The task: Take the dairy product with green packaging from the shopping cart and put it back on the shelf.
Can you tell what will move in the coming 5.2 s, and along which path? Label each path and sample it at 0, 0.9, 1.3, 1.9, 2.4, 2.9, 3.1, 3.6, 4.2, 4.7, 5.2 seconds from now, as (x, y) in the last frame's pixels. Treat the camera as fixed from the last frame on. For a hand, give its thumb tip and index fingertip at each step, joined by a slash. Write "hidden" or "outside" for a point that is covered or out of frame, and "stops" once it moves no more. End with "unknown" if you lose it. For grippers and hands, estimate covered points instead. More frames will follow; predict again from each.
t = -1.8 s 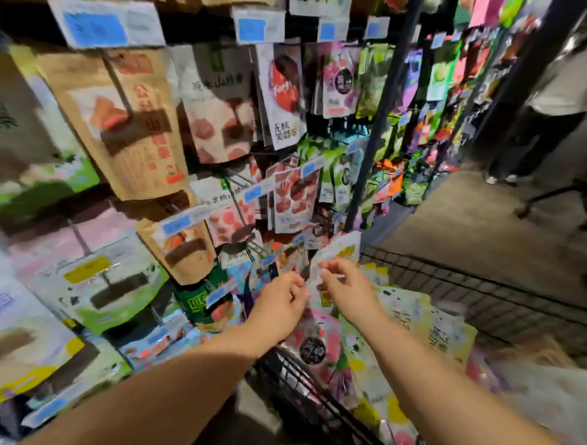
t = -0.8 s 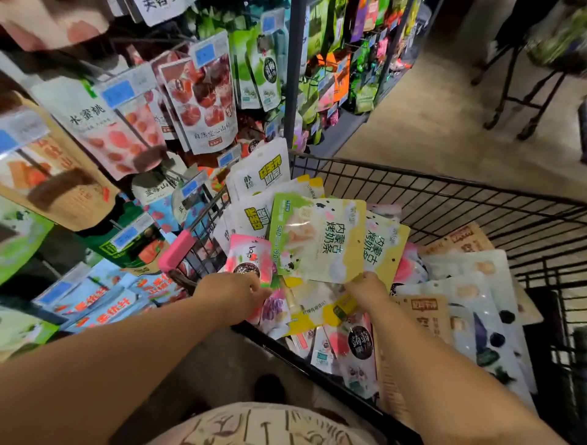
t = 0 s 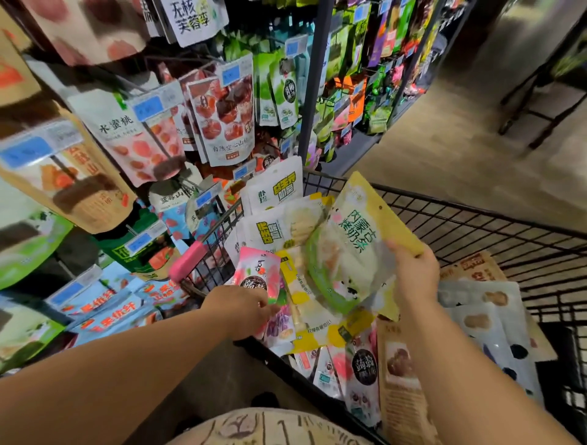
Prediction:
green and yellow baked milk stick pouch: (358, 246) (310, 275) (270, 253) (275, 251) (277, 251) (256, 236) (233, 206) outside outside outside outside
green and yellow baked milk stick pouch: (389, 295) (389, 295) (389, 295) (367, 259) (369, 256) (393, 194) (347, 154) outside outside outside outside
left hand: (279, 302)/(263, 308) (272, 317)/(273, 304) (278, 311)/(260, 295) (276, 285)/(258, 282) (273, 283)/(260, 277) (251, 255)/(248, 255) (245, 235)/(240, 251) (18, 186)/(39, 182) outside outside unknown
right hand: (389, 237)/(395, 242) (358, 229)/(355, 224) (364, 252)/(355, 263) (352, 286)/(347, 291) (369, 275)/(368, 277) (401, 210)/(408, 204) (401, 160)/(403, 158) (190, 71)/(200, 64) outside outside outside

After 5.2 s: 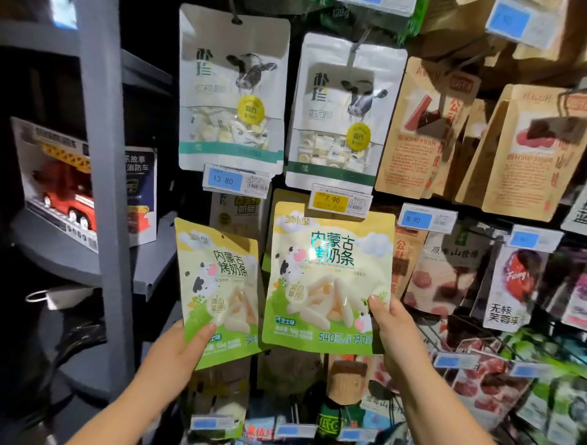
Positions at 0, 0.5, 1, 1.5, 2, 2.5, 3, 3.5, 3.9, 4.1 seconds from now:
green and yellow baked milk stick pouch: (220, 292) (203, 289) (200, 284) (214, 286) (291, 293) (327, 285) (323, 277) (317, 262) (316, 259) (314, 256)
green and yellow baked milk stick pouch: (328, 278) (325, 274) (323, 271) (331, 263) (357, 238) hidden hidden hidden hidden hidden
left hand: (215, 321)/(221, 320) (192, 319)/(194, 316) (181, 317)/(187, 311) (183, 323)/(197, 321) (255, 318)/(266, 314) (288, 309)/(296, 311) (287, 294)/(295, 292) (281, 280)/(285, 279) (279, 283)/(278, 288) (274, 295)/(268, 307)
right hand: (368, 295)/(360, 290) (360, 289)/(355, 289) (360, 283)/(355, 284) (362, 289)/(371, 299) (333, 312)/(326, 307) (373, 302)/(364, 295) (367, 290)/(358, 286) (356, 280)/(347, 282) (353, 279)/(345, 288) (356, 294)/(353, 305)

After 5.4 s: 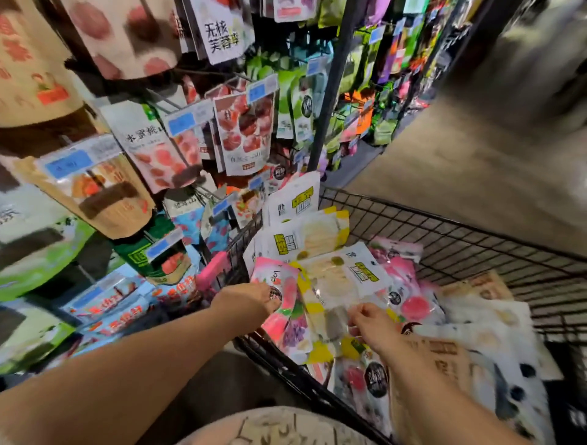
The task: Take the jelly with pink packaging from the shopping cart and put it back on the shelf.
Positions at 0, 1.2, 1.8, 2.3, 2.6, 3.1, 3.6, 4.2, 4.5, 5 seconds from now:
pink peach jelly pouch: (274, 294) (285, 275) (309, 254) (315, 215) (333, 205) (367, 189) (394, 172) (399, 156) (392, 115) (356, 43)
pink and purple grape jelly pouch: (296, 336) (296, 336) (296, 336) (318, 305) (356, 270) (414, 235) (437, 194) (432, 175) (416, 144) (378, 89)
left hand: (274, 296)/(263, 294) (278, 291)/(264, 291) (298, 261)/(271, 283) (307, 230)/(295, 253) (329, 218)/(314, 237) (362, 200)/(347, 219) (388, 178)/(371, 193) (394, 166)/(384, 180) (383, 136)/(374, 144) (345, 74)/(347, 95)
right hand: (351, 313)/(351, 319) (302, 266)/(298, 272) (333, 237)/(323, 239) (328, 288)/(327, 293) (372, 266)/(372, 270) (437, 244)/(431, 249) (460, 201)/(453, 204) (453, 184)/(447, 187) (434, 153)/(431, 157) (394, 91)/(392, 100)

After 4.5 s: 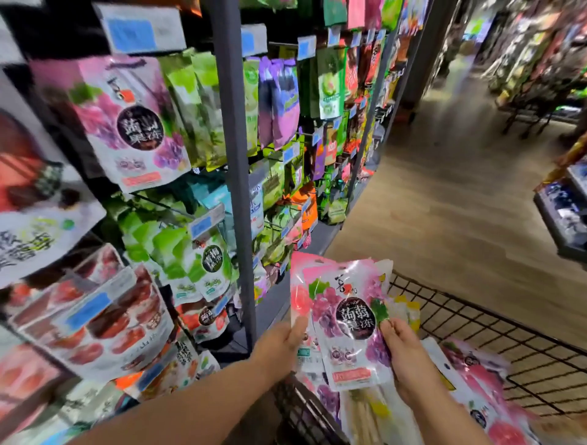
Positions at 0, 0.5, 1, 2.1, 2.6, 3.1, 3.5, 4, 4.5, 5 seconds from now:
pink peach jelly pouch: (305, 298) (225, 227) (126, 165) (44, 189) (43, 185) (106, 191) (149, 166) (145, 10) outside outside
pink and purple grape jelly pouch: (351, 323) (274, 275) (212, 242) (180, 135) (170, 137) (156, 113) stops
left hand: (303, 317)/(290, 342) (218, 264)/(232, 287) (143, 220)/(150, 264) (15, 197)/(54, 245) (22, 197)/(53, 234) (55, 196)/(94, 236) (113, 174)/(147, 211) (105, 49)/(108, 84) outside outside
right hand: (380, 324)/(378, 338) (301, 262)/(302, 273) (231, 233)/(239, 249) (211, 128)/(209, 140) (201, 132)/(201, 143) (145, 181)/(148, 202) (175, 202)/(177, 182) (178, 66)/(181, 52) outside outside

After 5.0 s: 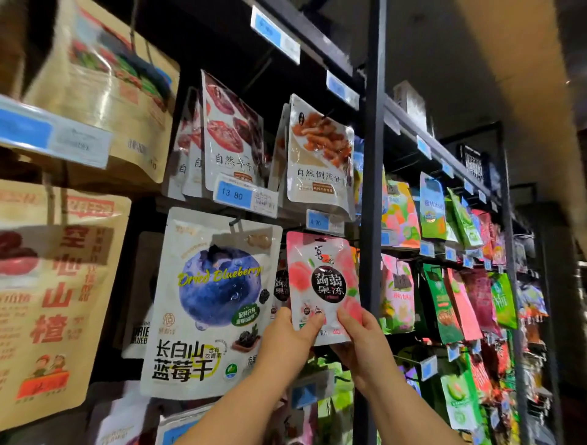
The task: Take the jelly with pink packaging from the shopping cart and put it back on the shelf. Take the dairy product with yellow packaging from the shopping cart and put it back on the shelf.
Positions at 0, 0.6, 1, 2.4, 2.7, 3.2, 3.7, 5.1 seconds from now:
pink peach jelly pouch: (323, 287) (314, 286) (301, 287) hidden hidden hidden hidden hidden
left hand: (321, 310)/(305, 318) (316, 305)/(300, 314) (301, 318)/(285, 330) unknown
right hand: (335, 309)/(332, 302) (329, 304)/(324, 302) (308, 309)/(312, 311) unknown

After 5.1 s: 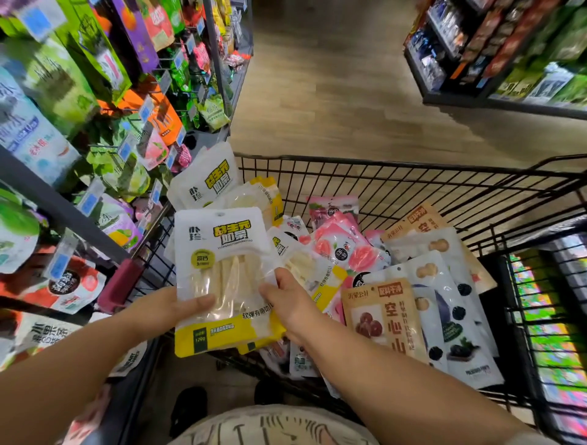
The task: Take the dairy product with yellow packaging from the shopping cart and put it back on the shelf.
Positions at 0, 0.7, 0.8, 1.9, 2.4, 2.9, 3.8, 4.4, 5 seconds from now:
white and yellow milk stick pouch: (223, 280) (200, 276) (199, 276) (153, 329) outside hidden hidden hidden hidden
white and yellow milk stick pouch: (268, 323) (268, 323) (268, 323) (240, 317) (253, 387) outside outside hidden hidden
left hand: (215, 296)/(213, 302) (212, 288)/(205, 298) (211, 287)/(203, 296) (189, 325)/(166, 347) (141, 438)/outside outside outside outside unknown
right hand: (255, 285)/(264, 287) (307, 289)/(306, 287) (319, 282)/(325, 282) (263, 325)/(261, 314) (296, 365)/(293, 347) outside outside outside outside

